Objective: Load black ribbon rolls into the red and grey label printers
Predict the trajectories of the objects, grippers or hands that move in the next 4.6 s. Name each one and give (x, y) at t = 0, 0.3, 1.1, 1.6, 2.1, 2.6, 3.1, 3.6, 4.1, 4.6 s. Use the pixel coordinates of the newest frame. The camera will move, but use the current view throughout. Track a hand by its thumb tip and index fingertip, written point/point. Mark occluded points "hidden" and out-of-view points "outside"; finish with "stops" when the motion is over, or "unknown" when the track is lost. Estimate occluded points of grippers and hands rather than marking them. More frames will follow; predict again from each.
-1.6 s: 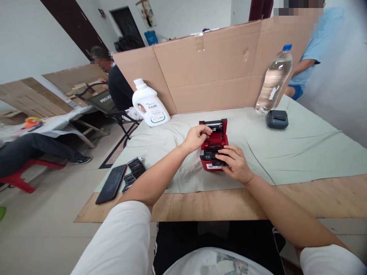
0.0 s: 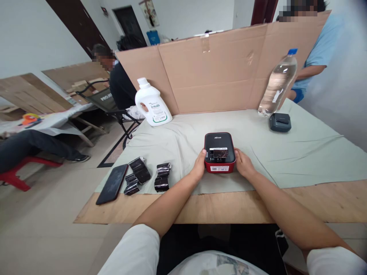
red label printer: (219, 153) (220, 149) (164, 127) stops
grey label printer: (280, 122) (280, 122) (280, 122) (280, 122) (280, 122) (278, 122) (221, 149) (218, 157) stops
black ribbon roll: (218, 155) (217, 161) (162, 121) stops
left hand: (204, 149)/(211, 146) (205, 150)/(206, 142) (154, 123)/(156, 125) (196, 140)/(196, 139) (215, 157)/(216, 157) (218, 160)/(220, 160) (212, 149)/(213, 145) (217, 160)/(210, 142) (212, 157)/(212, 144) (213, 155)/(211, 147)
right hand: (235, 150)/(229, 148) (235, 153)/(231, 143) (221, 165)/(218, 157) (217, 169)/(216, 159) (248, 134)/(252, 125) (269, 129)/(278, 121) (224, 156)/(225, 144) (223, 156)/(229, 144) (221, 158)/(229, 145) (224, 160)/(226, 143)

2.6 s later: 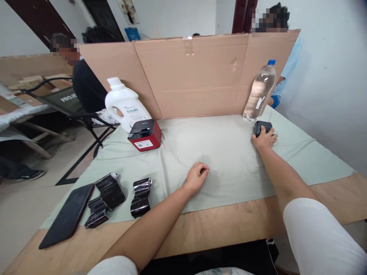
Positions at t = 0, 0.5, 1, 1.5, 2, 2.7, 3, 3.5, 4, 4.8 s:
grey label printer: (263, 128) (209, 160) (206, 170) (209, 171) (208, 170) (210, 171) (209, 172) (208, 173) (208, 173) (209, 176)
white roll with black ribbon end: hidden hidden hidden hidden hidden (210, 162) (208, 164) (207, 163) (205, 165) (201, 165)
left hand: (207, 170)/(209, 171) (199, 161)/(201, 155) (205, 172)/(197, 151) (200, 169)/(199, 154) (201, 166)/(199, 156) (202, 168)/(202, 159) (200, 165)/(200, 158) (204, 167)/(200, 158) (205, 168)/(200, 158) (198, 155)/(195, 152)
right hand: (254, 135)/(262, 127) (213, 167)/(213, 153) (211, 168)/(217, 153) (210, 170)/(217, 153) (213, 172)/(214, 152) (217, 162)/(215, 150) (214, 165)/(212, 157) (211, 170)/(207, 165) (212, 168)/(206, 163) (209, 175)/(210, 157)

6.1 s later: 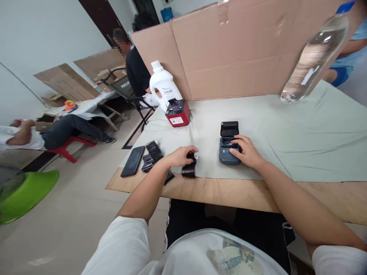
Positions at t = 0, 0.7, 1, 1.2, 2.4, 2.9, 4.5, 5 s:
grey label printer: (230, 147) (231, 146) (230, 145) (230, 145) (233, 151) (232, 150) hidden (300, 110)
black ribbon roll: (190, 163) (232, 147) (232, 148) (232, 149) (232, 160) (233, 161) hidden (309, 109)
left hand: (191, 161)/(199, 153) (231, 146)/(233, 139) (231, 144)/(233, 143) (229, 139)/(229, 139) (232, 142)/(231, 134) (233, 148)/(232, 136) (230, 142)/(227, 142) (228, 149)/(229, 147)
right hand: (230, 149)/(230, 144) (239, 145)/(235, 134) (241, 145)/(233, 139) (241, 145)/(234, 140) (236, 142)/(236, 137) (233, 148)/(234, 137) unknown

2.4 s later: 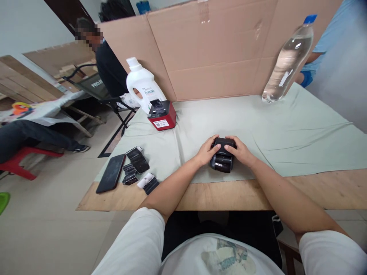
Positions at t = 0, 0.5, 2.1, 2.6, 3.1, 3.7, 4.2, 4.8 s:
red label printer: (162, 115) (162, 115) (162, 115) (162, 115) (169, 116) (178, 118) (217, 138) (213, 138)
grey label printer: (222, 153) (221, 153) hidden (280, 110) stops
black ribbon roll: (157, 107) (157, 107) (157, 107) (157, 107) hidden hidden hidden (209, 140)
black ribbon roll: (222, 163) (223, 164) hidden (287, 109) stops
left hand: (221, 144)/(219, 136) (222, 150)/(221, 138) (219, 144)/(216, 144) (218, 151)/(219, 149) unknown

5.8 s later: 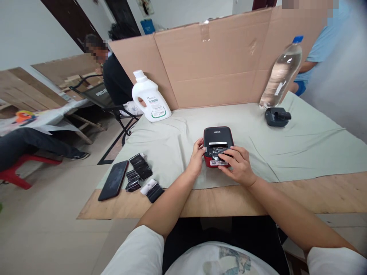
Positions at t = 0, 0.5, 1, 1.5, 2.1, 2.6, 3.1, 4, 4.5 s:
black ribbon roll: (141, 166) (141, 166) (141, 166) (141, 166) (141, 166) (141, 166) (137, 156) (221, 147) (220, 150)
black ribbon roll: (217, 152) (215, 152) (219, 150) (219, 144) (196, 148) (153, 164) (162, 150) stops
left hand: (204, 148)/(203, 138) (205, 150)/(202, 131) (206, 147)/(206, 133) (221, 144)/(218, 139) (193, 140)/(194, 133) (151, 152)/(150, 146) (134, 148)/(132, 141) (220, 146)/(222, 139) (209, 124)/(209, 116)
right hand: (220, 164)/(220, 154) (221, 163)/(216, 157) (232, 160)/(231, 145) (239, 152)/(234, 143) (237, 151)/(233, 144) (237, 151)/(232, 144) (237, 151)/(232, 144) (226, 161)/(223, 154) (225, 161)/(220, 157)

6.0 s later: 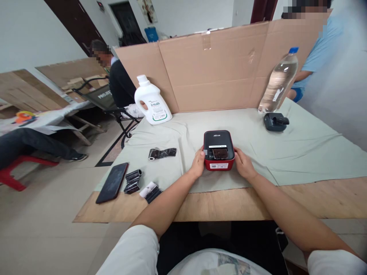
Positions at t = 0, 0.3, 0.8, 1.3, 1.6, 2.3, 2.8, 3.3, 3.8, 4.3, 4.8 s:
red label printer: (218, 150) (220, 147) (173, 123) (168, 123) stops
grey label printer: (275, 121) (275, 121) (275, 121) (275, 121) (275, 121) (275, 121) (273, 120) (216, 145) (217, 162) (220, 162) (220, 162)
black ribbon roll: (220, 154) (223, 148) (171, 111) (163, 114) stops
black ribbon roll: (162, 154) (162, 154) (162, 154) (162, 154) (156, 167) (148, 172) stops
black ribbon roll: (282, 121) (282, 121) (282, 121) (282, 121) (282, 121) (282, 121) (250, 130) (215, 141) (220, 172) (224, 172) (224, 172)
right hand: (235, 153)/(231, 146) (234, 155)/(229, 147) (225, 161)/(221, 153) (223, 163)/(220, 158) (222, 165)/(219, 159) (232, 153)/(231, 149) (264, 125)/(278, 117) (218, 157)/(219, 140) (221, 160)/(226, 143) (221, 160)/(227, 144) (223, 164)/(226, 144)

